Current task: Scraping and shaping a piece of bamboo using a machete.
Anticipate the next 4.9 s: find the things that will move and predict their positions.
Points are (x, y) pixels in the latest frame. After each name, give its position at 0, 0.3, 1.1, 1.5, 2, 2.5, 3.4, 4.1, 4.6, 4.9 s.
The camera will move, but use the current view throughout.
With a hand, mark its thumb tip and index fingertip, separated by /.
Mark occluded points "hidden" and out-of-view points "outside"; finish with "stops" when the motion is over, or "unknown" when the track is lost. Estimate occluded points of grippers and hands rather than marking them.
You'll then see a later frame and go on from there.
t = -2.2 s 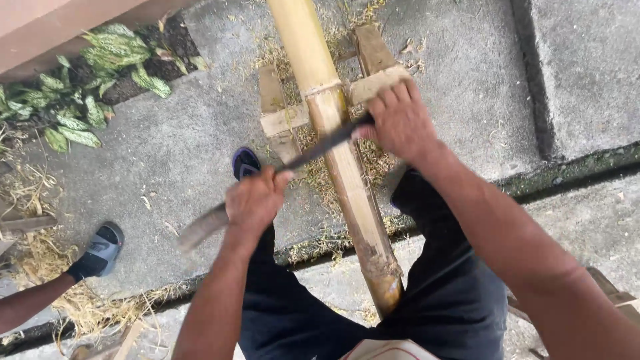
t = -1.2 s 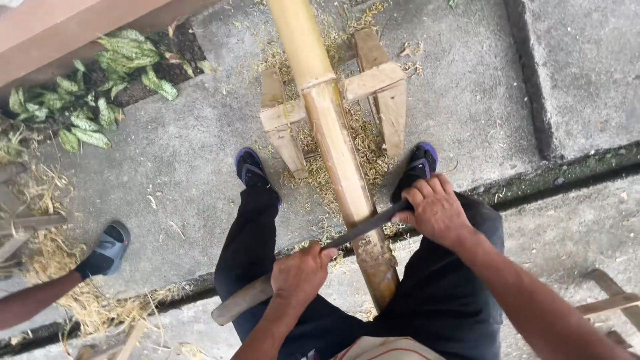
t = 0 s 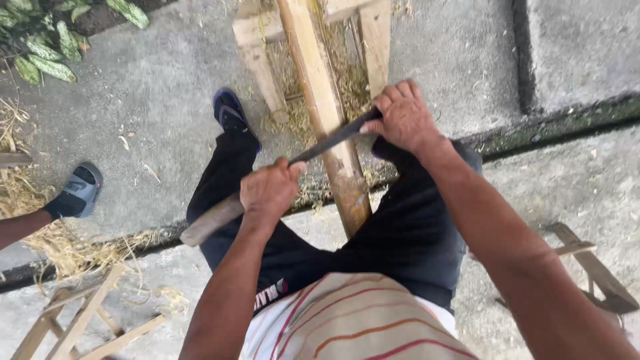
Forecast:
machete with wooden handle: (301, 158) (308, 161) (320, 146) (319, 137) (322, 147) (328, 169) (330, 183) (328, 190) (325, 181) (322, 183)
left hand: (304, 167)/(287, 177) (312, 166)/(296, 174) (320, 161)/(305, 176) (318, 151)/(310, 162) (322, 157)/(307, 168) (322, 172)/(310, 186) (327, 190)/(312, 194) (324, 195)/(309, 209) (324, 189)/(309, 196) (318, 190)/(304, 196)
right hand: (364, 128)/(380, 103) (367, 131)/(384, 103) (379, 136)/(401, 107) (378, 127)/(400, 100) (377, 139)/(396, 111) (387, 152)/(405, 126) (391, 161)/(407, 134) (383, 154)/(404, 125) (385, 157)/(397, 129) (384, 165)/(399, 144)

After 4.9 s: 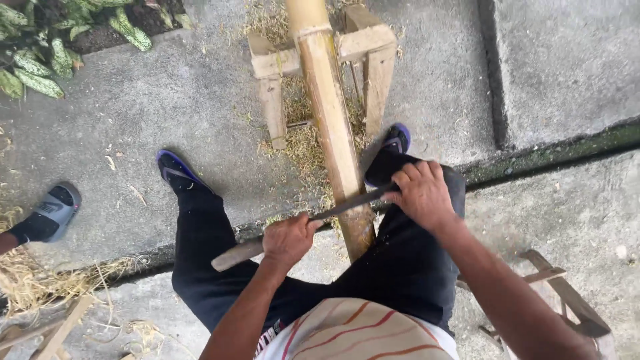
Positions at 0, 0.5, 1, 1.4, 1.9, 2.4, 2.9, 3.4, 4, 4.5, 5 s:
machete with wooden handle: (324, 215) (304, 140) (295, 95) (307, 149) (317, 181) (323, 220) (326, 204) (328, 198) (317, 197) (192, 210) (213, 228)
left hand: (320, 221)/(304, 227) (302, 150)/(285, 161) (292, 100)/(278, 97) (306, 158)/(286, 167) (314, 202)/(298, 210) (320, 226)/(306, 223) (324, 211)/(308, 215) (329, 207)/(312, 208) (317, 198)/(303, 202) (219, 241)/(221, 246) (223, 249)/(226, 252)
right hand: (384, 199)/(396, 180) (368, 115)/(383, 90) (363, 71)/(389, 52) (372, 130)/(386, 105) (378, 176)/(395, 153) (388, 191)/(398, 169) (384, 190)/(395, 167) (388, 187)/(398, 168) (395, 183)/(405, 156) (399, 266)/(411, 243) (431, 196)/(436, 173)

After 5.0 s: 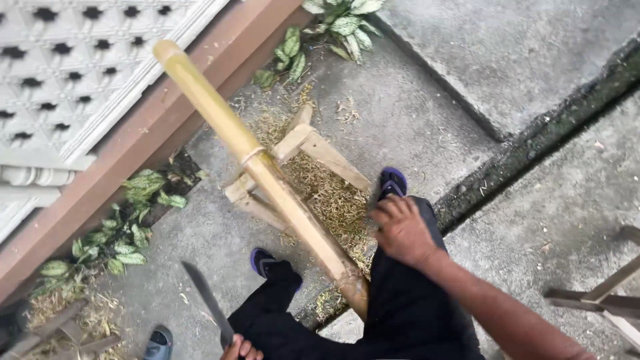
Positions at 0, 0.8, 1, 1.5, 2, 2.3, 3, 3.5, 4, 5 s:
machete with wooden handle: (220, 320) (219, 300) (239, 298) (246, 319) (235, 332) (240, 324) (226, 335) (259, 257) (237, 224) (234, 224)
long bamboo pole: (277, 187) (260, 178) (279, 178) (268, 184) (236, 206) stops
left hand: (233, 337)/(236, 339) (224, 304)/(232, 303) (246, 301)/(252, 301) (251, 317)/(256, 314) (239, 326)/(244, 323) (239, 319)/(244, 315) (233, 338)/(235, 319) (250, 285)/(243, 283) (223, 244)/(206, 247) (211, 237)/(194, 234)
right hand: (367, 239)/(364, 217) (306, 256)/(328, 218) (327, 263)/(350, 225) (335, 253)/(354, 220) (329, 246)/(333, 213) (345, 238)/(349, 217) (357, 246)/(357, 228) (280, 197)/(266, 175) (296, 177)/(288, 164) (297, 164)/(298, 164)

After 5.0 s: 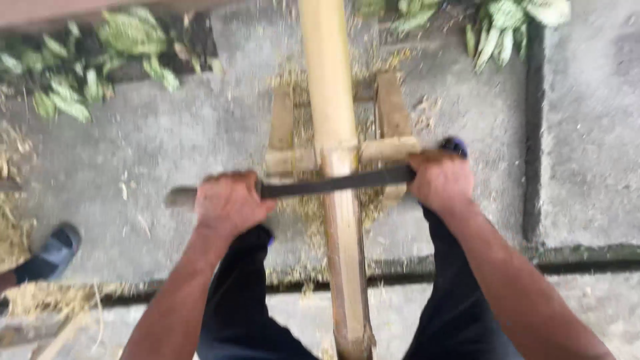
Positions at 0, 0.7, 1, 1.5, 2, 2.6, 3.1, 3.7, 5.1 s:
machete with wooden handle: (305, 187) (299, 171) (297, 154) (299, 159) (309, 152) (311, 156) (309, 171) (305, 149) (302, 121)
left hand: (271, 190)/(250, 173) (273, 188)/(249, 177) (271, 183)/(250, 176) (270, 184)/(250, 180) (281, 180)/(262, 178) (286, 186)/(263, 179) (287, 194)/(267, 196) (281, 179)/(259, 180) (296, 130)/(269, 140)
right hand: (414, 156)/(414, 156) (410, 140)/(408, 129) (411, 152)/(410, 133) (413, 149)/(412, 133) (429, 144)/(430, 132) (419, 132)/(422, 123) (411, 137)/(414, 115) (412, 124)/(415, 102) (387, 113)/(406, 99)

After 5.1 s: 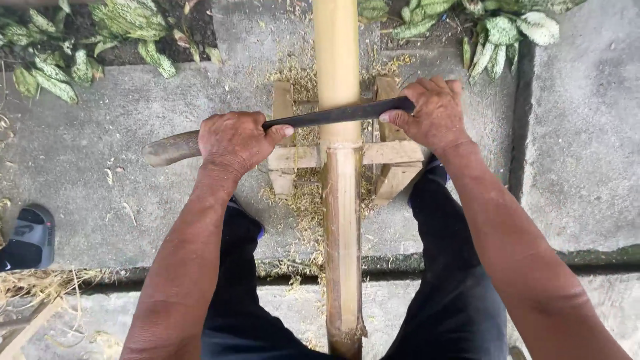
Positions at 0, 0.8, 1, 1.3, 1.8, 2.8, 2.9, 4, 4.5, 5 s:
machete with wooden handle: (297, 121) (298, 138) (300, 142) (300, 141) (296, 129) (297, 139) (296, 156) (304, 170) (315, 185) (304, 168)
left hand: (291, 131)/(261, 137) (287, 154)/(259, 166) (287, 160)/(262, 169) (283, 164)/(258, 179) (290, 144)/(255, 160) (289, 158)/(253, 170) (289, 157)/(256, 169) (291, 188)/(268, 193) (290, 189)/(262, 182) (257, 171)/(253, 170)
right hand: (383, 120)/(403, 107) (379, 140)/(387, 126) (375, 130)/(391, 115) (371, 130)/(386, 116) (376, 128)/(392, 121) (377, 143)/(393, 135) (378, 146)/(389, 136) (385, 156)/(398, 140) (427, 174)/(420, 155) (428, 162)/(418, 152)

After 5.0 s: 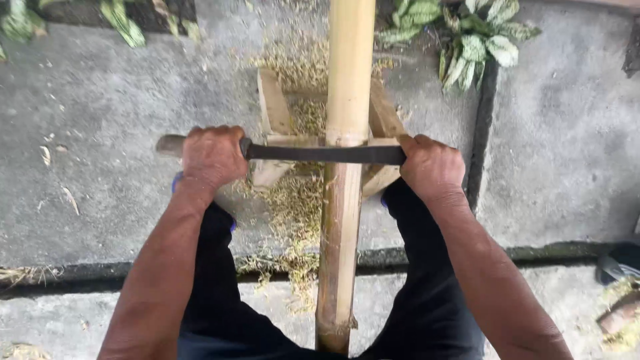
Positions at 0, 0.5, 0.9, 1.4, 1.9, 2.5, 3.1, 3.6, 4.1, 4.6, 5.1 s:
machete with wooden handle: (294, 154) (291, 137) (295, 174) (292, 170) (288, 160) (304, 129) (297, 147) (228, 107) (226, 257) (222, 257) (233, 225)
long bamboo pole: (342, 185) (342, 185) (342, 185) (342, 185) (342, 185) (342, 185) (342, 185) (342, 185) (342, 185) (342, 185) (358, 183)
left hand: (243, 154)/(239, 152) (239, 146)/(239, 143) (233, 143)/(234, 145) (232, 141)/(233, 139) (235, 148)/(231, 152) (246, 144)/(244, 147) (242, 126)/(237, 132) (260, 180)/(250, 176) (250, 276)/(264, 283) (242, 264)/(260, 273) (246, 229)/(265, 238)
right hand: (413, 156)/(404, 146) (414, 150)/(408, 142) (416, 162)/(407, 156) (412, 157)/(399, 144) (396, 149)/(396, 138) (417, 117)/(409, 115) (415, 112)/(404, 105) (340, 52)/(348, 5) (338, 286)/(335, 276) (369, 292)/(388, 256) (341, 274)/(338, 249)

